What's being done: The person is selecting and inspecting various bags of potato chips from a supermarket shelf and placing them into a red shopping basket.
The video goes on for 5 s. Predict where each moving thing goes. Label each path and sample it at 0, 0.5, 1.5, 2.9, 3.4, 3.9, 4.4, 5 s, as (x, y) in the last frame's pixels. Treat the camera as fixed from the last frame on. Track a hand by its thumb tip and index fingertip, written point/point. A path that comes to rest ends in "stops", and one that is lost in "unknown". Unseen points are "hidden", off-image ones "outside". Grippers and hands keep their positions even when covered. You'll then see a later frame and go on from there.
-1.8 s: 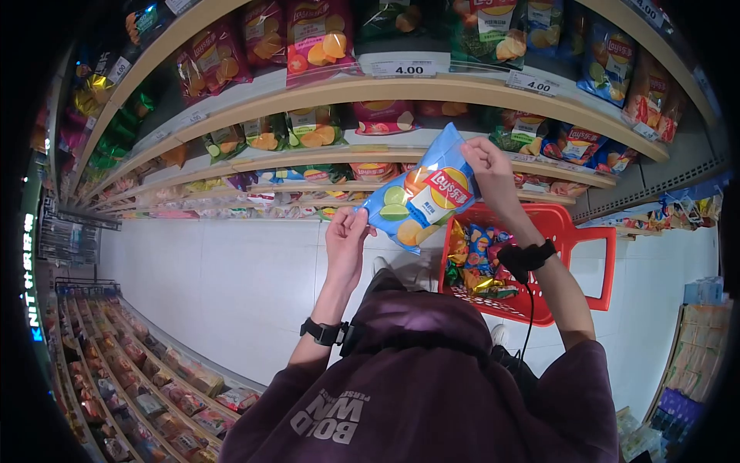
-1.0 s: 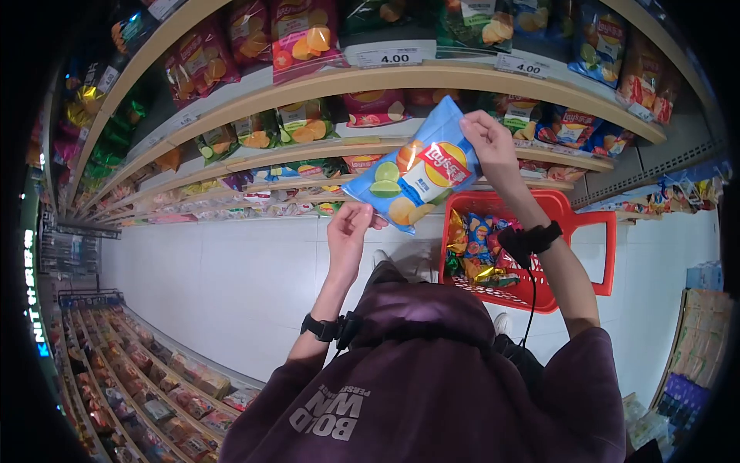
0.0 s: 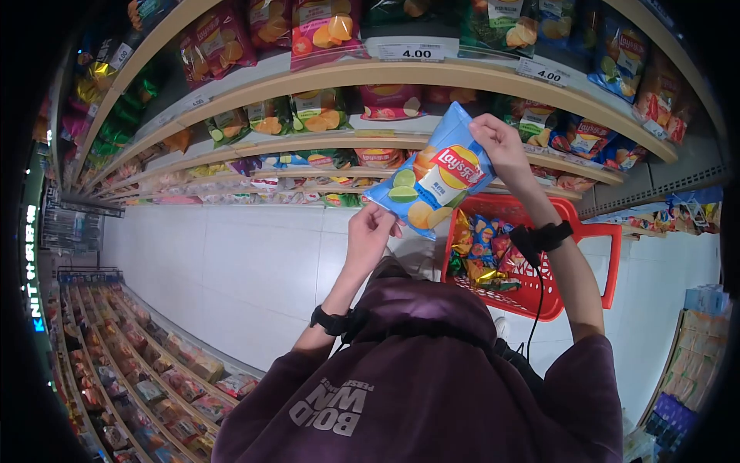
light blue lime Lay's chip bag: (436, 174) (428, 164) (432, 172) (405, 175) (406, 124) (429, 115) (413, 133) (409, 147)
left hand: (395, 214)/(399, 214) (389, 208)/(400, 219) (392, 227)/(400, 228) (397, 200)/(396, 184) (404, 178)/(386, 129) (397, 175)/(395, 153) (409, 188)/(394, 150) (396, 175)/(384, 158)
right hand: (472, 129)/(468, 133) (467, 114)/(465, 121) (471, 116)/(472, 121) (469, 118)/(480, 95) (437, 191)/(449, 133) (442, 175)/(448, 130) (448, 183)/(438, 152) (425, 185)/(437, 132)

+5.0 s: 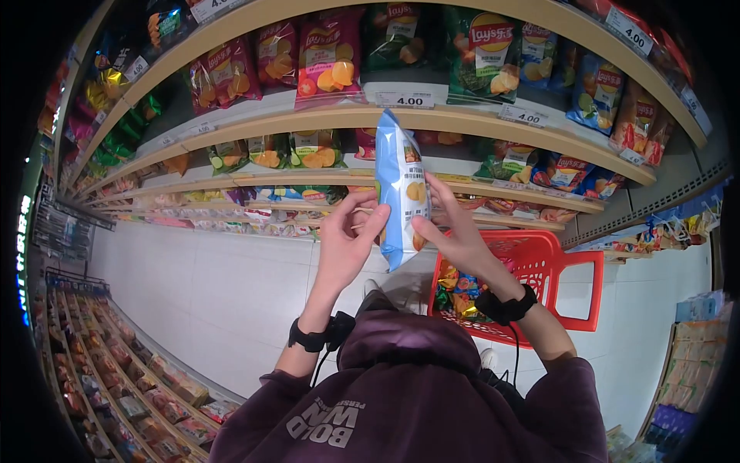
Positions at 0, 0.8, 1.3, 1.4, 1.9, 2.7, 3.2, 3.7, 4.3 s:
light blue lime Lay's chip bag: (400, 189) (404, 197) (379, 206) (384, 210) (402, 227) (425, 240) (415, 300) (460, 292) (474, 281)
left hand: (389, 214)/(377, 198) (396, 220)/(385, 203) (353, 211)/(373, 209) (355, 213)/(375, 209) (369, 213)/(400, 218) (423, 272)/(418, 238) (423, 296)/(415, 297) (473, 292)/(468, 278) (489, 275)/(495, 261)
right hand: (413, 222)/(425, 174) (422, 213)/(418, 190) (427, 227)/(420, 181) (427, 232)/(414, 185) (419, 245)/(424, 215) (426, 246)/(422, 241) (430, 297)/(427, 300) (479, 300)/(482, 291) (493, 280)/(508, 272)

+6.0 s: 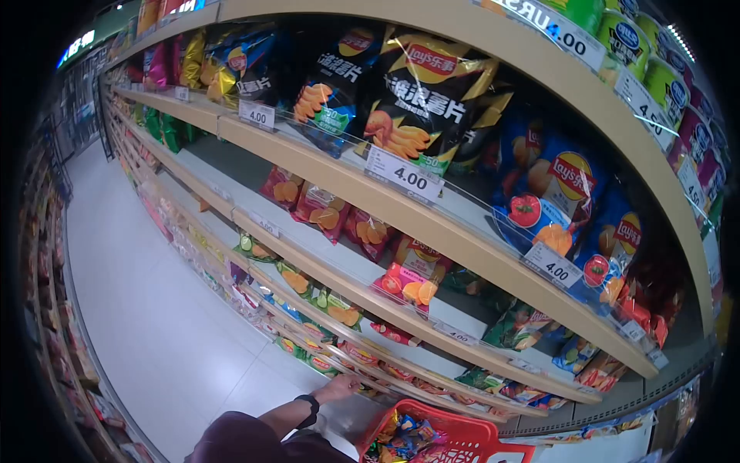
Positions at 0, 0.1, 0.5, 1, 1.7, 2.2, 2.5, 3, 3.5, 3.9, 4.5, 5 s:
salmon pink Lay's chip bag: (597, 370) (597, 370) (597, 370) (597, 370) (601, 368) (574, 376) (500, 448) (473, 443) (447, 426) (412, 424) (427, 442) (439, 447)

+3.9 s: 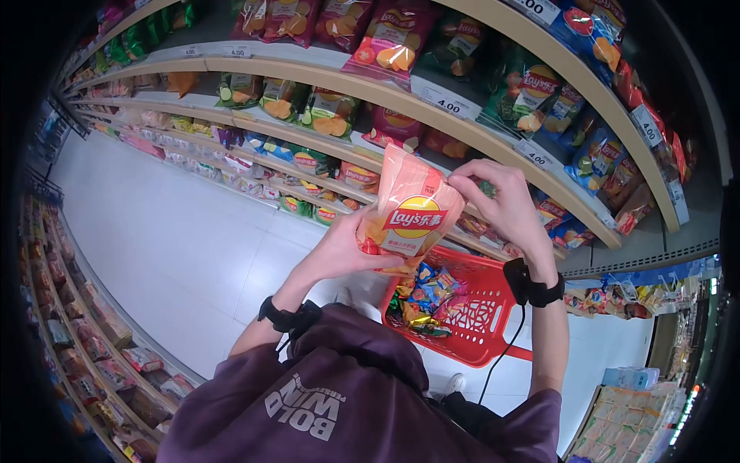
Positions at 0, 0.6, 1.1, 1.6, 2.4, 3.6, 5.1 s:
salmon pink Lay's chip bag: (410, 212) (433, 240) (448, 245) (442, 222) (441, 197) (452, 208) (434, 224)
left hand: (399, 265)/(396, 220) (423, 285)/(418, 239) (438, 289)/(433, 251) (445, 282)/(437, 241) (438, 226)/(435, 217) (461, 250)/(446, 203) (443, 214)/(427, 203)
right hand: (460, 184)/(461, 179) (450, 200)/(454, 195) (469, 184)/(469, 182) (498, 176)/(495, 184) (471, 216)/(470, 188) (458, 260)/(465, 210) (485, 218)/(483, 188)

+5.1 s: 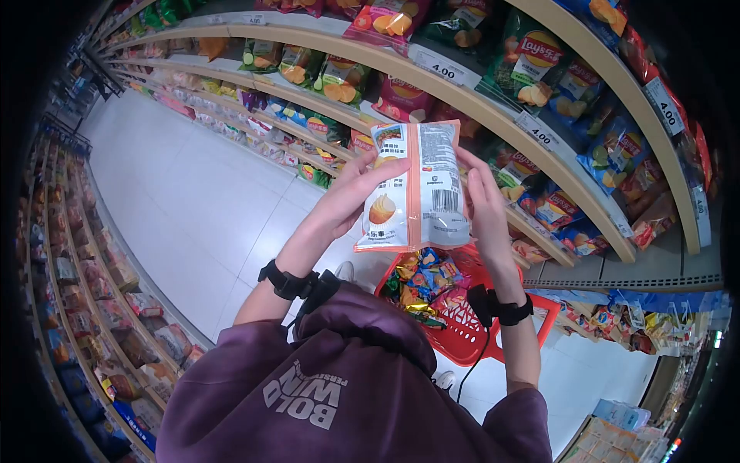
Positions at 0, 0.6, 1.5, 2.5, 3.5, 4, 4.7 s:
salmon pink Lay's chip bag: (414, 186) (421, 195) (405, 156) (432, 164) (414, 197) (417, 201) (414, 249)
left hand: (406, 164)/(402, 160) (400, 159)/(411, 161) (411, 194)/(388, 153) (416, 192)/(410, 169) (391, 178)/(404, 186) (396, 186)/(408, 193) (406, 261)/(406, 250)
right hand: (459, 179)/(464, 149) (431, 223)/(443, 173) (426, 222)/(425, 179) (448, 189)/(451, 163) (433, 218)/(441, 173) (438, 224)/(439, 187) (412, 260)/(419, 245)

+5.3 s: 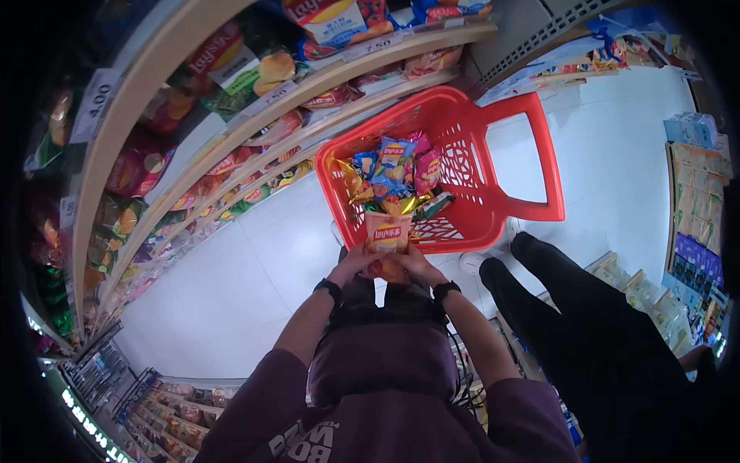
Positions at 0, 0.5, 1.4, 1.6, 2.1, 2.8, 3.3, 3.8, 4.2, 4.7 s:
salmon pink Lay's chip bag: (388, 244) (397, 193) (384, 209) stops
left hand: (385, 253)/(380, 249) (384, 206)/(378, 200) (372, 245)/(370, 242) (373, 237)/(371, 229) (297, 40)/(275, 30) (305, 29)/(264, 23) (298, 31)/(269, 20) (281, 32)/(261, 15) (288, 29)/(270, 13) (294, 27)/(276, 15)
right hand: (388, 254)/(397, 244) (389, 207)/(390, 206) (525, 176)/(527, 160) (548, 153)/(554, 133) (379, 17)/outside (358, 19)/outside (353, 17)/outside (354, 9)/outside stops

